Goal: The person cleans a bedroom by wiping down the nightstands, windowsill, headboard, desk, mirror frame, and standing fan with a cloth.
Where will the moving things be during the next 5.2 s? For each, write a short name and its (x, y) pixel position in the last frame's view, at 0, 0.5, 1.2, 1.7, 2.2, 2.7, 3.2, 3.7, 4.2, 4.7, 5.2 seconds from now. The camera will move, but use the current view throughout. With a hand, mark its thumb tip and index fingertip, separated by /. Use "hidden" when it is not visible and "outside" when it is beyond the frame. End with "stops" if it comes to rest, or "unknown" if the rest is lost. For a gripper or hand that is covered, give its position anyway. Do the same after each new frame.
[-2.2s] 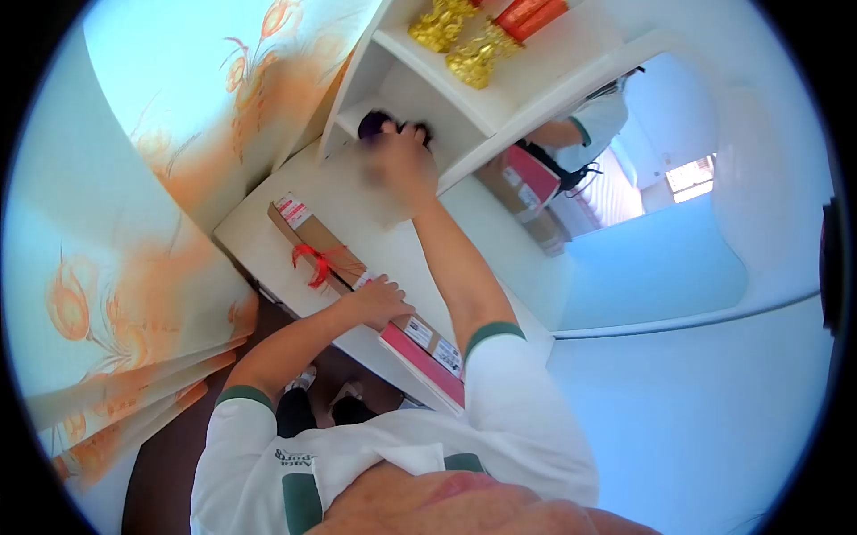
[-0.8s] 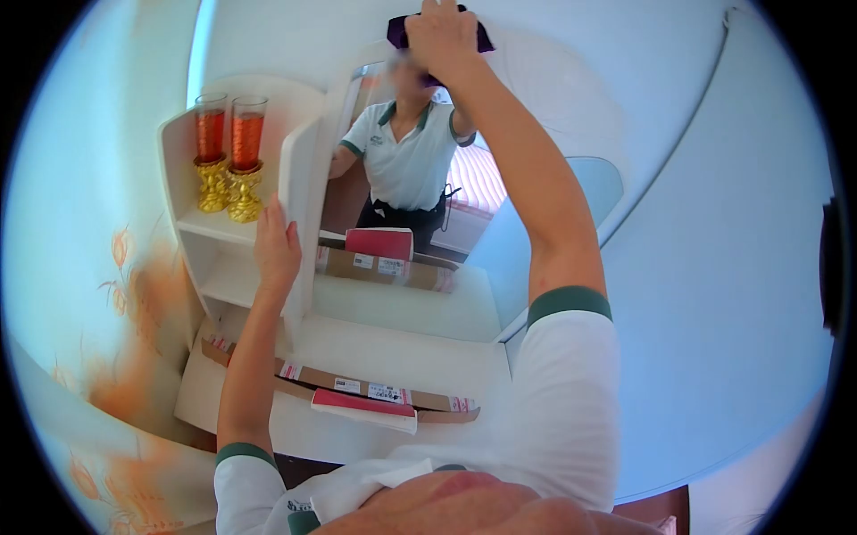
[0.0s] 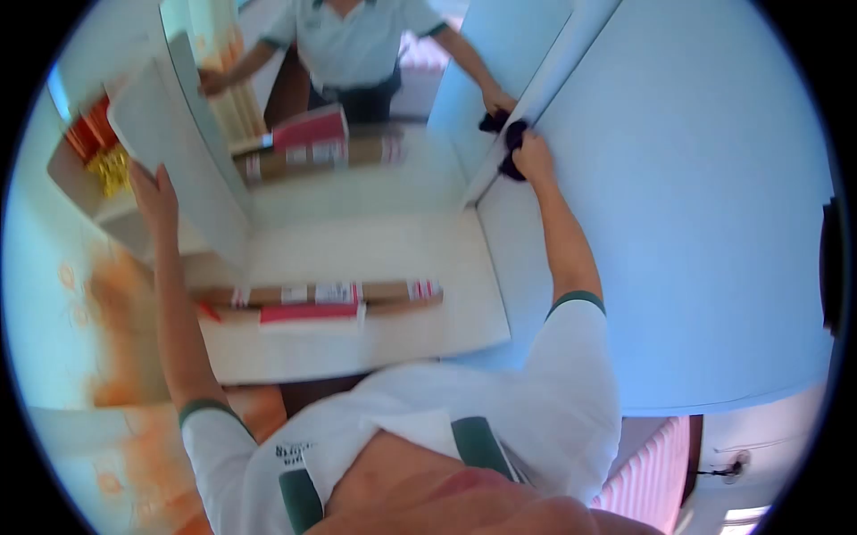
purple cloth: (516, 150) (458, 306) (327, 381) (492, 364) (392, 389) (189, 424) (421, 425) outside outside outside outside
long cardboard box with red booklet: (316, 297) (308, 309) (273, 278) (286, 277) stops
left hand: (158, 165)/(131, 158) (295, 344)/(303, 299) (300, 285)/(302, 263) (200, 435)/(189, 423) (245, 474)/(241, 464) (186, 482)/(180, 473) (185, 467)/(182, 455) (331, 405)/(328, 379) (331, 412)/(327, 380) (324, 408)/(322, 376) (315, 399)/(319, 364)
right hand: (520, 146)/(521, 130) (467, 319)/(459, 303) (340, 400)/(327, 391) (495, 357)/(496, 354) (391, 383)/(392, 374) (197, 406)/(190, 402) (422, 427)/(424, 420) outside outside outside outside

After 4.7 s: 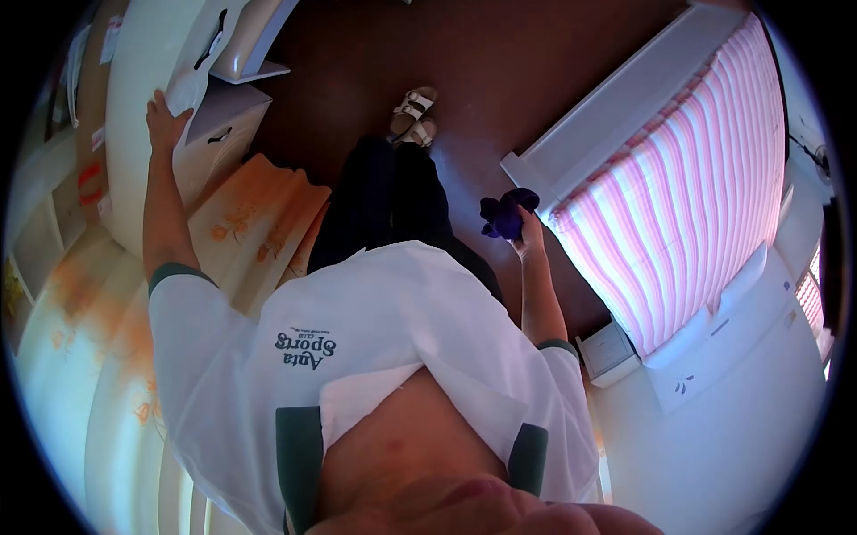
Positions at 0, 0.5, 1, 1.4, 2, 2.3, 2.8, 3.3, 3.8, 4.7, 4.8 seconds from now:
purple cloth: (508, 214) (570, 209) (711, 43) hidden hidden hidden hidden hidden hidden hidden hidden
left hand: (188, 108)/(156, 91) (190, 110)/(159, 86) outside unknown
right hand: (520, 205)/(514, 201) (597, 204)/(583, 193) (703, 68)/(701, 73) unknown

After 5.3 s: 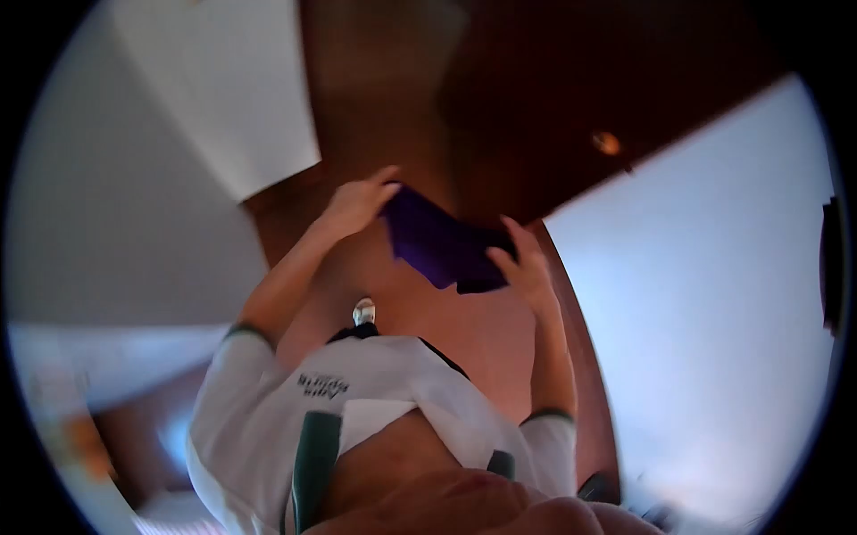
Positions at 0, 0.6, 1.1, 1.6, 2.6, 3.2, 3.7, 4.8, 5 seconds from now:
purple cloth: (445, 246) (565, 337) (577, 522) outside outside outside (658, 533) outside outside
black standing fan: (656, 516) (656, 516) (656, 516) (656, 516) (656, 516) (644, 531) stops
left hand: (391, 189)/(390, 170) (581, 245)/(579, 251) (610, 411)/(606, 412) (642, 434)/(640, 434) outside stops
right hand: (494, 253)/(504, 222) (577, 313)/(567, 307) (596, 506)/(598, 502) outside outside outside (660, 531)/(666, 526) outside outside

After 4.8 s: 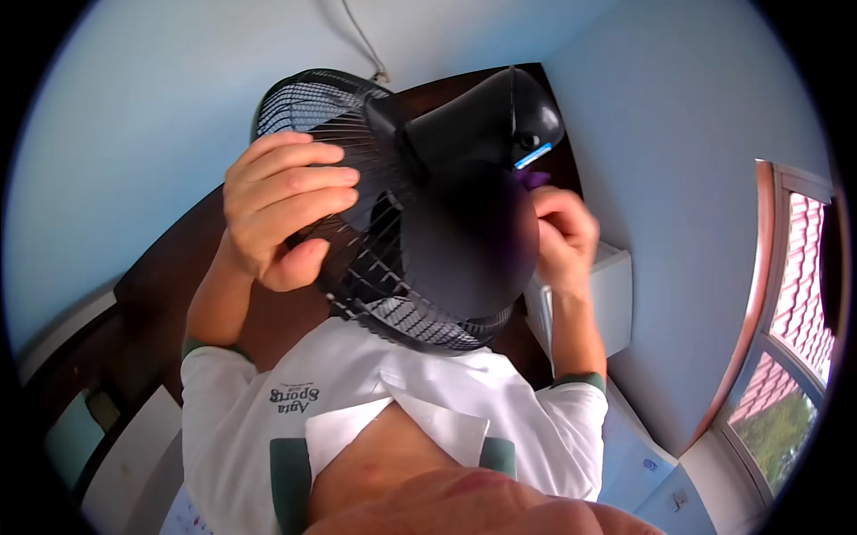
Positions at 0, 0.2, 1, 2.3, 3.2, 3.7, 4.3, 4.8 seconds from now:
purple cloth: (509, 214) (545, 152) (412, 222) hidden hidden hidden (677, 26) (580, 38)
black standing fan: (402, 201) (412, 187) (427, 216) (390, 197) (410, 196) (406, 201) (374, 259) (420, 204)
left hand: (324, 236)/(338, 189) (332, 250)/(349, 204) (328, 279)/(335, 245) (262, 245)/(239, 196) (281, 247)/(248, 207) (273, 248)/(242, 205) (232, 294)/(204, 268) (405, 251)/(322, 232)
right hand: (512, 229)/(513, 210) (458, 195)/(434, 168) (425, 197)/(415, 126) unknown

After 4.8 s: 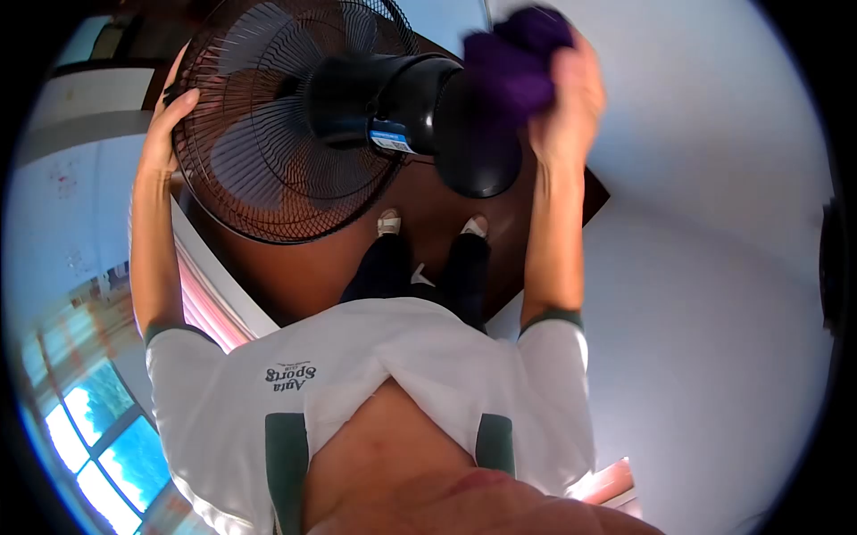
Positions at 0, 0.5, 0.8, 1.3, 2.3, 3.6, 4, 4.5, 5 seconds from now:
purple cloth: (514, 64) (490, 109) (440, 177) (462, 166) (419, 204) (511, 165) (513, 145) (488, 183) (463, 189)
black standing fan: (315, 107) (325, 102) (329, 90) (342, 89) (478, 139) stops
left hand: (196, 90)/(203, 55) (205, 86)/(222, 37) (204, 92)/(215, 39) (204, 70)/(216, 40) (423, 199)/(426, 199) (504, 165)/(514, 168) (503, 146)/(512, 146) (484, 191)/(494, 193) (448, 188)/(452, 191)
right hand: (557, 46)/(547, 22) (489, 87)/(495, 63) (430, 205)/(448, 201) (439, 178)/(459, 166) (415, 226)/(433, 228) (461, 187)/(476, 185) (457, 190)/(475, 185) (472, 205)/(482, 204) (451, 218)/(456, 215)

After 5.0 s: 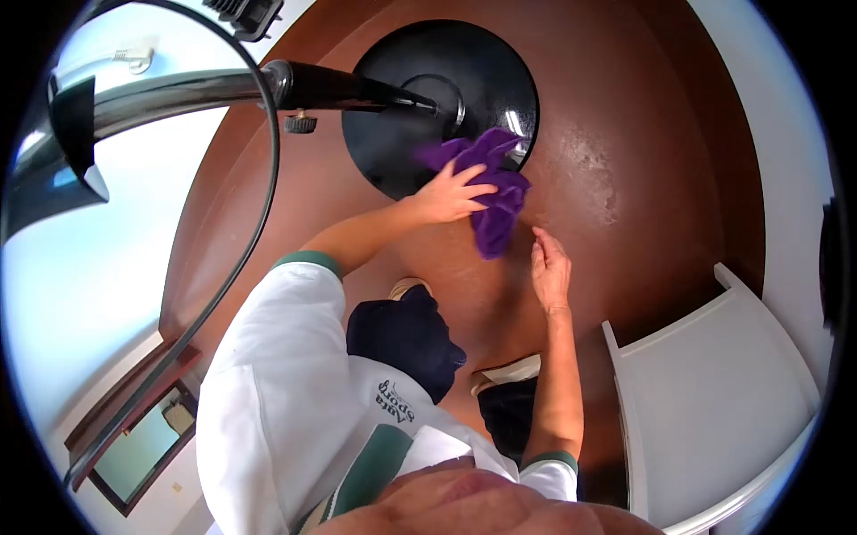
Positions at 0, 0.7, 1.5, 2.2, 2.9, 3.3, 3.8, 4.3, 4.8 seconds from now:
purple cloth: (485, 181) (365, 59) (421, 70) (283, 118) hidden hidden hidden hidden hidden
left hand: (469, 213)/(480, 207) (330, 95)/(331, 85) (157, 119)/(209, 47) unknown
right hand: (540, 243)/(538, 226) (518, 210)/(513, 197) (400, 127)/(409, 108) (282, 149)/(292, 117) unknown

